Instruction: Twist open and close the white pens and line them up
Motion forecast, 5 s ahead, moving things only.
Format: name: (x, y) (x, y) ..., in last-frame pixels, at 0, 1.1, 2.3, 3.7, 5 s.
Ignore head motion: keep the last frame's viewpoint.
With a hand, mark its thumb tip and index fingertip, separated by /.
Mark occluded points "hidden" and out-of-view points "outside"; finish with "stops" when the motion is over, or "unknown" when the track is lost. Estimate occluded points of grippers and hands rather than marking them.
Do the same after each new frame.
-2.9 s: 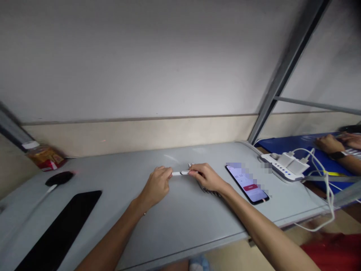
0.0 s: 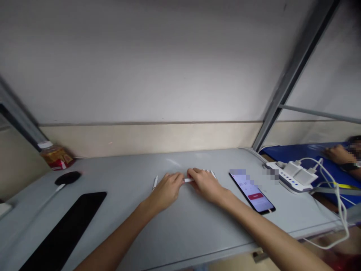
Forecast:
left hand: (182, 182)/(183, 186) (180, 182)/(179, 186) (176, 178)/(180, 176) (175, 175)/(175, 172) (176, 184)/(178, 188)
right hand: (194, 181)/(190, 179) (187, 181)/(184, 181) (194, 175)/(188, 172) (190, 177)/(187, 176) (186, 185)/(187, 190)

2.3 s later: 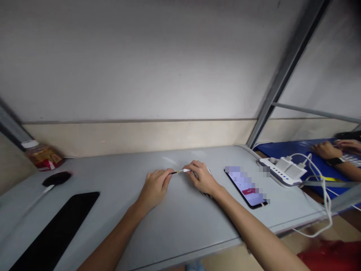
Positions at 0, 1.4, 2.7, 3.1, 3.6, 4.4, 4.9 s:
white pen with grey grip: (183, 171) (181, 173) (179, 182) (196, 168) (202, 171) (200, 171) (190, 175)
left hand: (171, 176)/(175, 174) (170, 173)/(170, 170) (171, 182)/(173, 186) (170, 179)/(168, 171) (153, 177)/(150, 174) (156, 177)/(151, 176) (156, 178)/(150, 178)
right hand: (189, 172)/(183, 170) (185, 174)/(182, 174) (181, 183)/(182, 188) (200, 157)/(198, 159) (200, 156)/(198, 151) (198, 158)/(196, 154) (185, 164)/(184, 163)

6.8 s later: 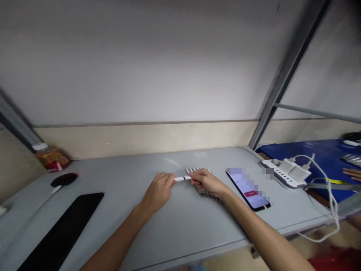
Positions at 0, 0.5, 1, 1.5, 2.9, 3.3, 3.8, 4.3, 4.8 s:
left hand: (173, 180)/(173, 187) (175, 181)/(175, 184) (174, 181)/(175, 183) (173, 180)/(173, 185) (173, 179)/(176, 179) (174, 181)/(175, 185) stops
right hand: (189, 174)/(193, 185) (189, 176)/(189, 181) (189, 178)/(187, 175) (191, 177)/(188, 178) (192, 175)/(186, 171) (189, 175)/(186, 178) (191, 177)/(191, 178) (192, 174)/(193, 181) (191, 177)/(191, 179)

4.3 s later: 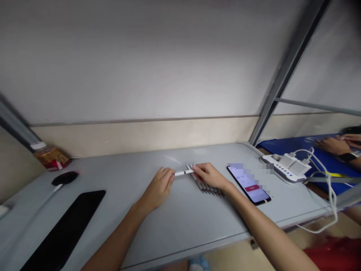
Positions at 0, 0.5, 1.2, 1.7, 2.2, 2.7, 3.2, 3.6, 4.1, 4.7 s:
white pen with grey grip: (182, 173) (182, 174) (180, 176) (208, 166) (209, 165) (210, 164) (210, 167) (211, 165) (203, 168) (189, 176)
left hand: (175, 177)/(177, 180) (175, 177)/(176, 181) (167, 178)/(171, 184) (175, 177)/(177, 178) (157, 174)/(157, 173) (158, 175)/(159, 174) stops
right hand: (193, 171)/(194, 177) (192, 173)/(192, 175) (188, 176)/(191, 183) (206, 154)/(204, 149) (208, 152)/(205, 146) (209, 152)/(206, 146) (209, 152)/(207, 146) (209, 152)/(207, 147) (201, 157)/(199, 155) (183, 166)/(183, 165)

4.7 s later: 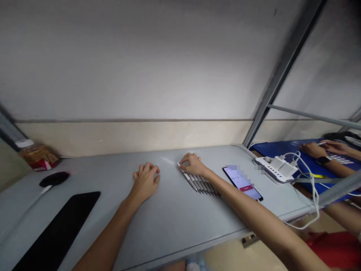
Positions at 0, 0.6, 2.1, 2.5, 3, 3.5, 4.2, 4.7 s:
bunch of white pens: (201, 182) (201, 182) (185, 178) (184, 163) (185, 166) (183, 170) (180, 172) (181, 173)
left hand: (158, 175)/(159, 174) (159, 175)/(159, 174) (161, 175)/(162, 173) (164, 175)/(166, 172) (170, 178)/(171, 172) (181, 187)/(182, 174) (180, 187)/(182, 176) (181, 189)/(184, 179)
right hand: (180, 167)/(180, 166) (185, 164)/(185, 162) (186, 182)/(181, 174) (175, 162)/(180, 153) (177, 169)/(183, 151) (173, 171)/(181, 155) (170, 174)/(176, 162) (168, 175)/(176, 166)

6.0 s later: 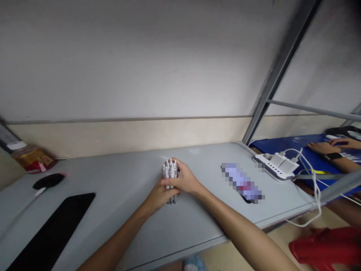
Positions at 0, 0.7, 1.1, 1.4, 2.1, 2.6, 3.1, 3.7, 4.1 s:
bunch of white pens: (170, 179) (162, 178) (166, 184) (167, 184) (165, 185) (166, 185) (163, 187) stops
white pen with grey grip: hidden (184, 166) (182, 178) (182, 178) (185, 176) (183, 176) (181, 178) stops
left hand: (179, 190)/(179, 187) (174, 176)/(172, 175) (178, 183)/(176, 181) (178, 183)/(178, 181) (168, 176)/(161, 168) (171, 179)/(166, 171) (168, 180)/(167, 172) (160, 178)/(165, 170) (160, 176)/(164, 170)
right hand: (160, 185)/(167, 172) (184, 154)/(182, 156) (168, 170)/(172, 176) (165, 176)/(168, 175) (170, 178)/(173, 173) (176, 177)/(171, 174) (172, 182)/(172, 180) (168, 183)/(171, 181) (167, 184)/(170, 177)

